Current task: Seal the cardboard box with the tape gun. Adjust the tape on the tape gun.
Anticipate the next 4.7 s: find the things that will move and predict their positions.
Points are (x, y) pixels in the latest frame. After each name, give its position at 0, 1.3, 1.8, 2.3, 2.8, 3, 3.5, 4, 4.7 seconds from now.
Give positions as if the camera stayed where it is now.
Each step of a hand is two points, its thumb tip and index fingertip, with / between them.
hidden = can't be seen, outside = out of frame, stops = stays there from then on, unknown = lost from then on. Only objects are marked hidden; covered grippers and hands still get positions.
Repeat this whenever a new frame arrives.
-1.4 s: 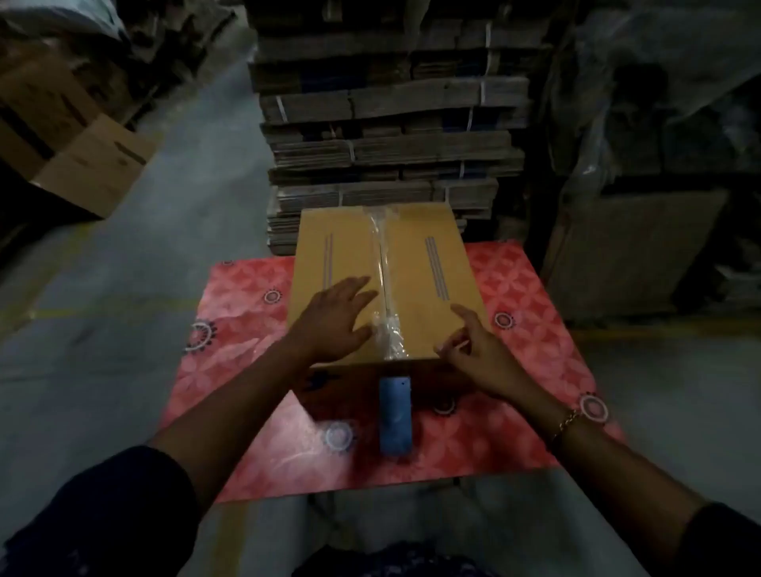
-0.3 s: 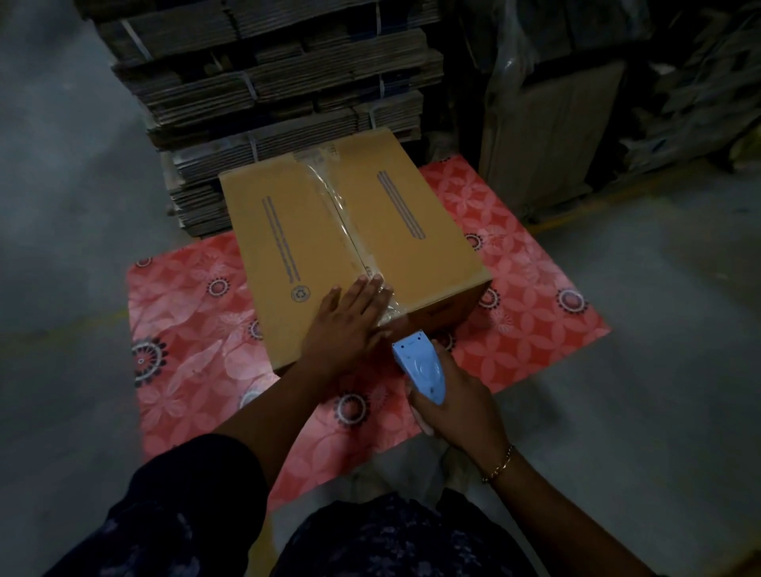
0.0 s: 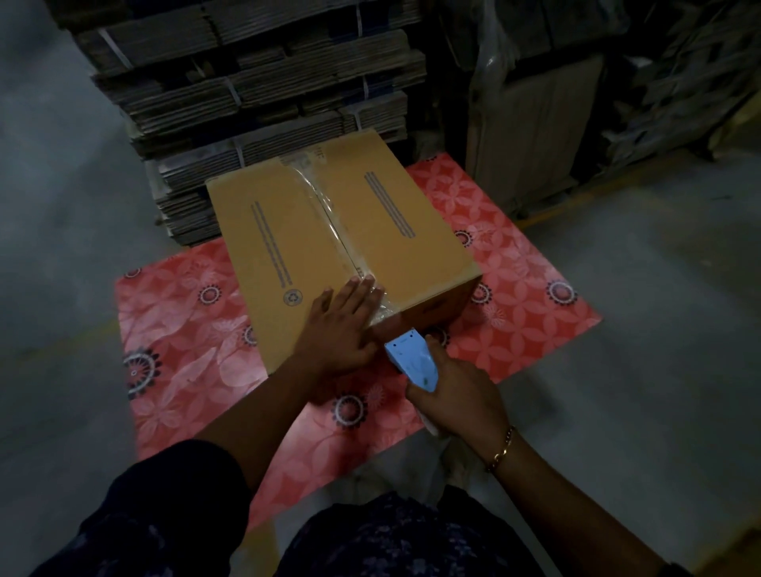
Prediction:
blue tape gun with clear tape roll: (415, 365) (454, 398) (460, 400) (463, 387) (461, 393) (457, 390) (455, 378) (484, 340) (525, 255)
left hand: (380, 337)/(377, 287) (404, 317)/(373, 295) (384, 338)/(373, 298) (366, 343)/(374, 294) (391, 325)/(375, 298) (386, 327)/(375, 299) (382, 334)/(373, 295) (419, 361)/(405, 272) (487, 236)/(521, 261)
right hand: (408, 381)/(427, 329) (445, 410)/(448, 383) (448, 412)/(454, 369) (449, 402)/(457, 356) (450, 408)/(454, 364) (447, 405)/(452, 361) (445, 397)/(445, 357) (478, 360)/(472, 309) (542, 154)/(522, 175)

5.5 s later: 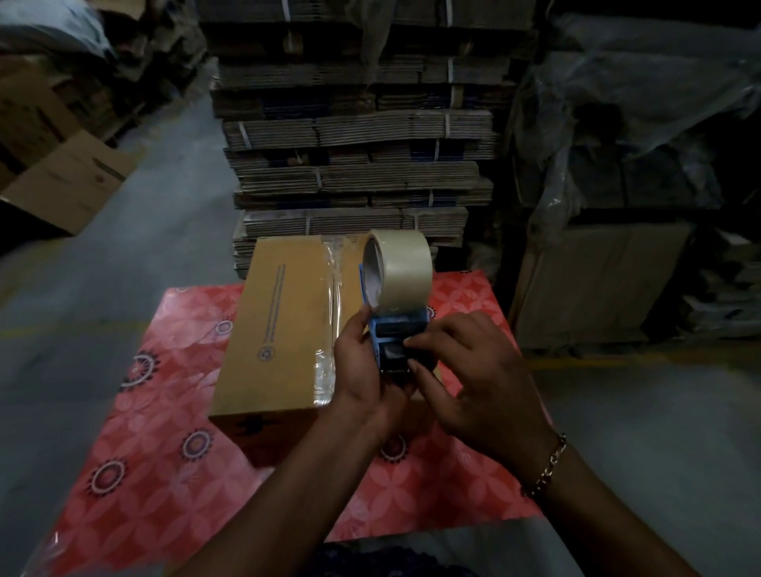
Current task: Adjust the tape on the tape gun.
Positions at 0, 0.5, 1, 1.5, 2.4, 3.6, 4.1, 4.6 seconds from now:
blue tape gun with clear tape roll: (397, 303) (383, 290) (330, 253) (389, 272) stops
left hand: (377, 304)/(422, 306) (372, 292)/(408, 294) (323, 261)/(354, 256) (381, 279)/(423, 278) (357, 272)/(412, 283) (359, 272)/(410, 277) (360, 264)/(406, 271) (386, 300)/(413, 279)
right hand: (417, 362)/(414, 341) (415, 351)/(407, 350) (395, 414)/(386, 391) (413, 337)/(426, 276) (427, 327)/(427, 320) (404, 325)/(424, 333) (409, 326)/(422, 329) (416, 335)/(422, 333)

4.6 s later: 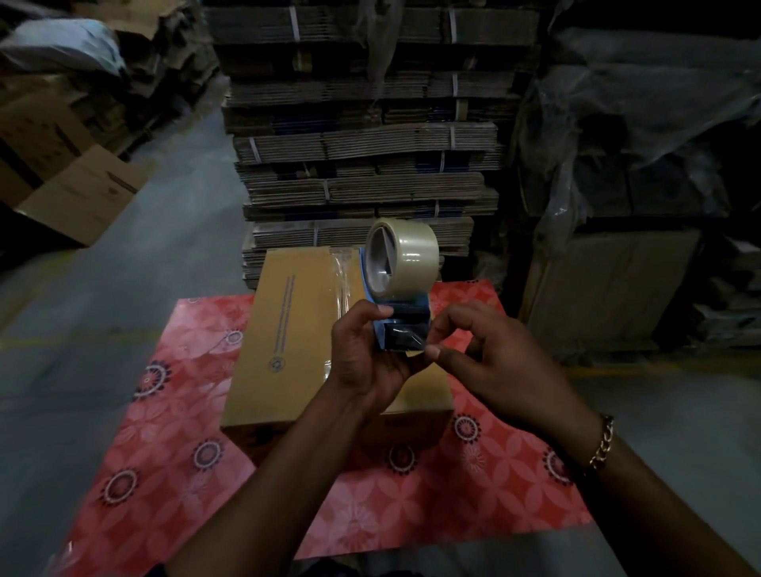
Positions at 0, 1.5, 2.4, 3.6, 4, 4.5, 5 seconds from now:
blue tape gun with clear tape roll: (402, 287) (410, 287) (409, 285) (416, 289) (431, 296) (439, 301) (449, 304)
left hand: (397, 313)/(423, 292) (402, 327)/(436, 298) (407, 335)/(428, 304) (426, 348)/(448, 306) (436, 357)/(461, 317) (444, 365)/(469, 322) (428, 299)/(470, 312)
right hand: (426, 348)/(433, 346) (421, 326)/(427, 330) (414, 329)/(440, 324) (437, 345)/(449, 320) (445, 356)/(460, 330) (456, 350)/(451, 339) (440, 366)/(457, 354)

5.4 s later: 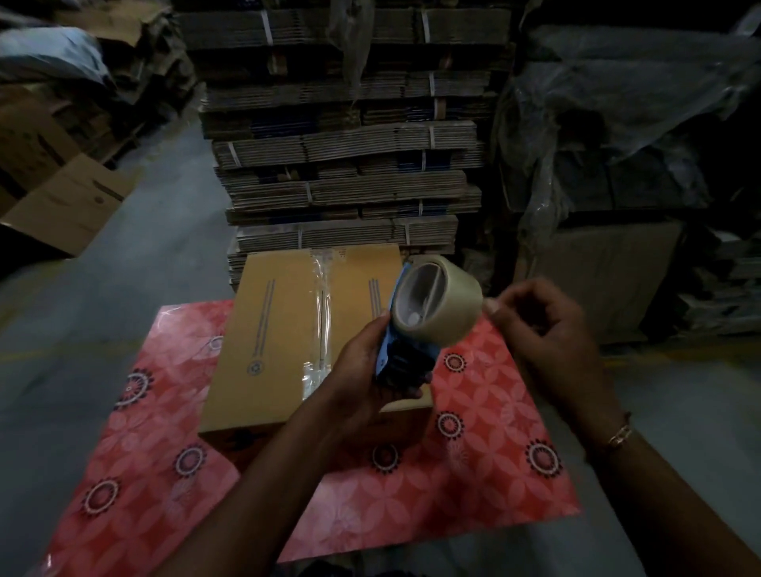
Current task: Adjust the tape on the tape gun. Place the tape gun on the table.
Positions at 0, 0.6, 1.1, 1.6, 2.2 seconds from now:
blue tape gun with clear tape roll: (423, 321) (462, 419) (478, 375) (475, 360) (479, 357)
left hand: (394, 312)/(432, 335) (468, 377)/(448, 383) (430, 334)/(419, 326) (427, 349)/(411, 320) (428, 348)/(412, 322)
right hand: (482, 304)/(492, 308) (478, 397)/(465, 397) (493, 385)/(487, 383) (489, 361)/(486, 367) (498, 349)/(505, 347)

